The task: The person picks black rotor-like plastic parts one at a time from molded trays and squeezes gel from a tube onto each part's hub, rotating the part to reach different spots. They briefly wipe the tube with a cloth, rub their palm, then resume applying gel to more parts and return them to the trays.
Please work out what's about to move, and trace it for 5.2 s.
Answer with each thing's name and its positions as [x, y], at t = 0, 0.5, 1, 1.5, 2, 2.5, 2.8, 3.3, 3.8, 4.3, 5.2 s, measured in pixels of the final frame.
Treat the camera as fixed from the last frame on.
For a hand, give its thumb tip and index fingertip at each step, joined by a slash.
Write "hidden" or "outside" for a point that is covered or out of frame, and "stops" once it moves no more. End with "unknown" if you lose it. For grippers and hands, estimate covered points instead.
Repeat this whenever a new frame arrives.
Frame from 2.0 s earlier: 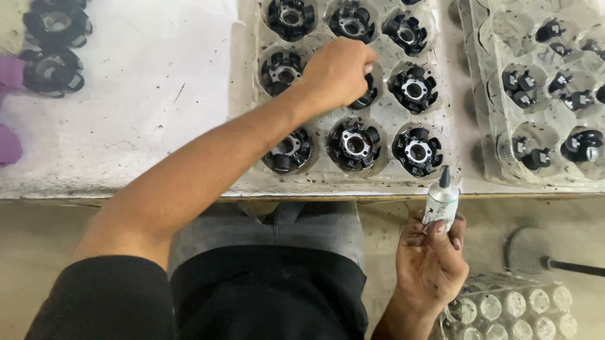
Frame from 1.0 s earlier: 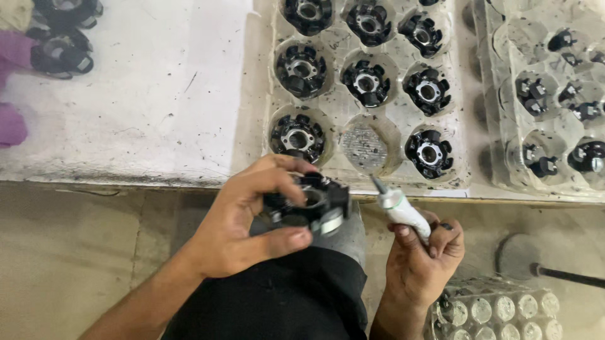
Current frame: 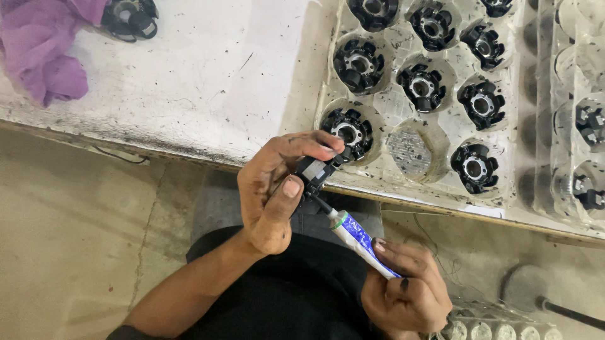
white and blue gel tube: [357, 239] [363, 236] [377, 226] [373, 228] [395, 227] [480, 251] [543, 258] [518, 244] [412, 237] [375, 238] [375, 236]
black rotor part: [312, 175] [314, 170] [303, 163] [309, 168] [330, 160] [422, 157] [415, 146] stops
black rotor part: [475, 168] [475, 168] [475, 168] [475, 168] [475, 168] [475, 168] [485, 172] [464, 194] [326, 139] [325, 174] [316, 165]
left hand: [294, 182]/[320, 157] [298, 159]/[327, 146] [266, 144]/[301, 127] [275, 144]/[311, 138] [294, 130]/[329, 126] [424, 140]/[430, 138] [485, 205]/[452, 174] [464, 239]/[437, 195] [297, 144]/[325, 86] [332, 187]/[353, 149] [320, 175]/[339, 146]
right hand: [382, 247]/[399, 292] [394, 247]/[404, 287] [393, 232]/[410, 280] [392, 235]/[412, 283] [406, 237]/[437, 283] [479, 265]/[501, 300] [536, 285]/[532, 277] [509, 263]/[512, 276] [413, 248]/[453, 275] [387, 248]/[415, 291] [397, 243]/[418, 288]

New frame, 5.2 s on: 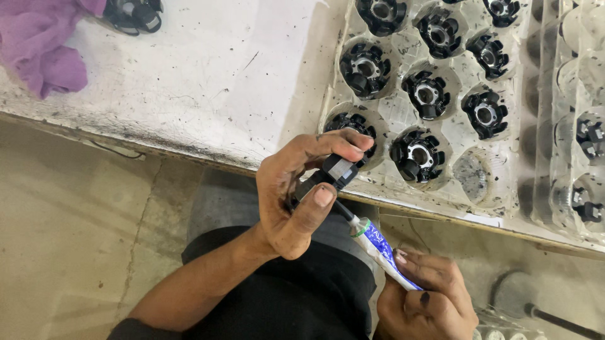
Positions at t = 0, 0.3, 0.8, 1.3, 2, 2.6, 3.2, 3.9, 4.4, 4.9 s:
white and blue gel tube: [376, 246] [387, 244] [382, 240] [383, 240] [470, 311] [510, 295] [517, 278] [384, 229] [370, 241] [370, 243]
black rotor part: [324, 179] [319, 177] [323, 180] [327, 177] [482, 187] [475, 177] stops
black rotor part: [484, 113] [484, 113] [484, 113] [484, 113] [484, 113] [488, 120] [510, 127] [329, 157] [335, 177] [331, 178]
left hand: [326, 187]/[346, 157] [280, 160]/[319, 136] [285, 153]/[323, 145] [288, 146]/[329, 142] [501, 166]/[495, 168] [489, 143]/[460, 110] [528, 144]/[497, 120] [294, 137]/[331, 112] [310, 168]/[345, 156] [324, 168]/[347, 160]
right hand: [399, 255]/[419, 302] [393, 249]/[419, 296] [403, 244]/[416, 292] [398, 251]/[421, 290] [481, 317]/outside [506, 316]/[501, 325] [500, 297]/[508, 322] [388, 242]/[419, 271] [379, 254]/[409, 283] [387, 250]/[405, 291]

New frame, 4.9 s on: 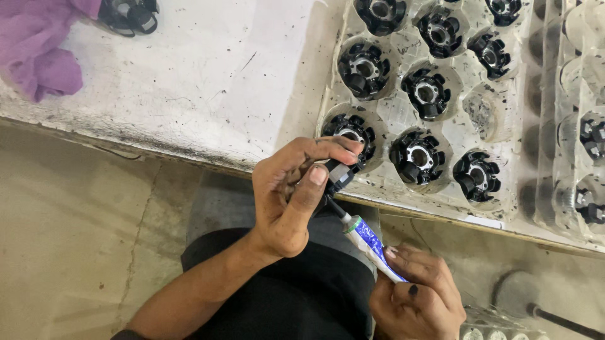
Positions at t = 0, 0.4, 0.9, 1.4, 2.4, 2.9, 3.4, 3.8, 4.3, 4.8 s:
white and blue gel tube: [369, 245] [369, 245] [388, 241] [383, 248] [436, 281] [435, 288] [440, 255] [417, 242] [393, 240] [358, 263]
black rotor part: [326, 179] [322, 179] [313, 177] [319, 186] [452, 170] [485, 122] [484, 112] stops
black rotor part: [381, 11] [381, 11] [381, 11] [381, 11] [381, 11] [381, 11] [381, 11] [380, 11] [341, 141] [310, 213]
left hand: [320, 169]/[343, 161] [314, 166]/[338, 158] [270, 154]/[308, 135] [277, 153]/[319, 148] [451, 118]/[459, 133] [509, 97]/[505, 99] [413, 15]/[400, 4] [403, 19]/[378, 5] [309, 171]/[316, 96] [292, 223]/[322, 191]
right hand: [386, 251]/[405, 294] [386, 254]/[407, 297] [395, 251]/[410, 292] [395, 259]/[417, 298] [437, 282]/[461, 328] [435, 291]/[456, 333] [443, 269]/[458, 289] [416, 260]/[440, 278] [394, 253]/[427, 284] [373, 267]/[402, 305]

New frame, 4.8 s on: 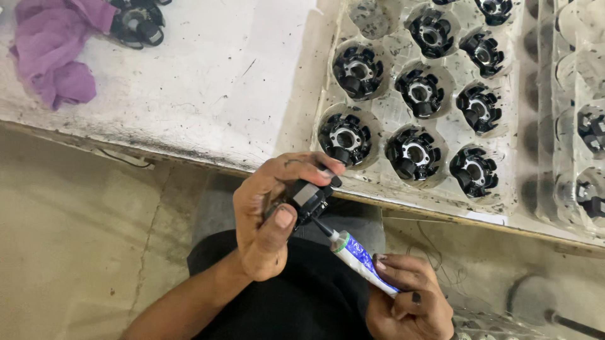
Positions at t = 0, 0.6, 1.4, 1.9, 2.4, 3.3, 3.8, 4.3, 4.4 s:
white and blue gel tube: [358, 259] [358, 260] [363, 252] [362, 245] [361, 248] [369, 259] [389, 256] [386, 255] [400, 255]
black rotor part: [302, 200] [308, 196] [296, 184] [301, 189] [300, 189] outside [369, 21] [373, 24] [373, 24]
left hand: [286, 211]/[317, 184] [306, 204]/[328, 179] [257, 166]/[294, 149] [270, 170]/[302, 164] [271, 168]/[302, 165] outside outside outside outside
right hand: [373, 263]/[402, 299] [377, 265]/[399, 303] [377, 262]/[401, 293] [378, 258]/[399, 297] [378, 256]/[399, 296] [379, 263]/[402, 291] [395, 262]/[420, 293] [390, 263]/[413, 290] [401, 264]/[423, 294]

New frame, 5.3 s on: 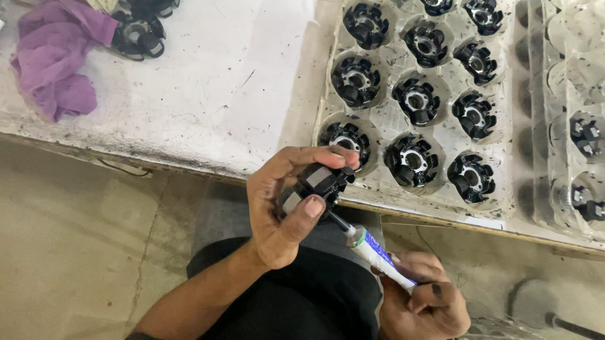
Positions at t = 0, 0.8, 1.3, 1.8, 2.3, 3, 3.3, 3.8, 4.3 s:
white and blue gel tube: [374, 253] [372, 263] [370, 262] [378, 257] [378, 259] [399, 271] [397, 272] [385, 259] [376, 259]
black rotor part: [313, 191] [330, 196] [322, 192] [317, 198] [314, 196] [307, 188] [316, 130] outside outside
left hand: [317, 199]/[330, 166] [330, 201]/[349, 177] [313, 187]/[334, 169] [282, 174]/[317, 162] [282, 171]/[317, 163] [274, 161]/[306, 153] [293, 99]/[326, 98] outside outside
right hand: [379, 259]/[416, 296] [389, 273]/[416, 310] [384, 275]/[413, 312] [390, 270]/[418, 308] [388, 270]/[418, 309] [394, 274]/[432, 314] [396, 277]/[433, 314] [390, 265]/[413, 285] [386, 268]/[403, 293]

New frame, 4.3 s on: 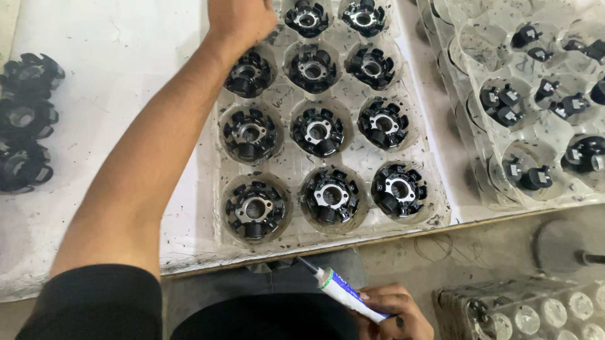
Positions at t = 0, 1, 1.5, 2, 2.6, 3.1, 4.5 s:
white and blue gel tube: [344, 293] [365, 271] [327, 306] [319, 323] [315, 325] [316, 323] [338, 321]
black rotor part: [226, 23] [238, 29] stops
black rotor part: [313, 69] [258, 192] [208, 301] [194, 314] [207, 300] [206, 296] [214, 277]
left hand: [269, 8]/[271, 6] [249, 217]/[247, 153] [209, 309]/[225, 268] [204, 316]/[216, 281] [212, 297]/[225, 266] [187, 293]/[212, 263] [164, 267]/[203, 245]
right hand: [356, 299]/[378, 323] [367, 298]/[401, 306] [333, 317]/outside [331, 325]/outside [331, 336]/outside [336, 333]/outside [342, 318]/outside

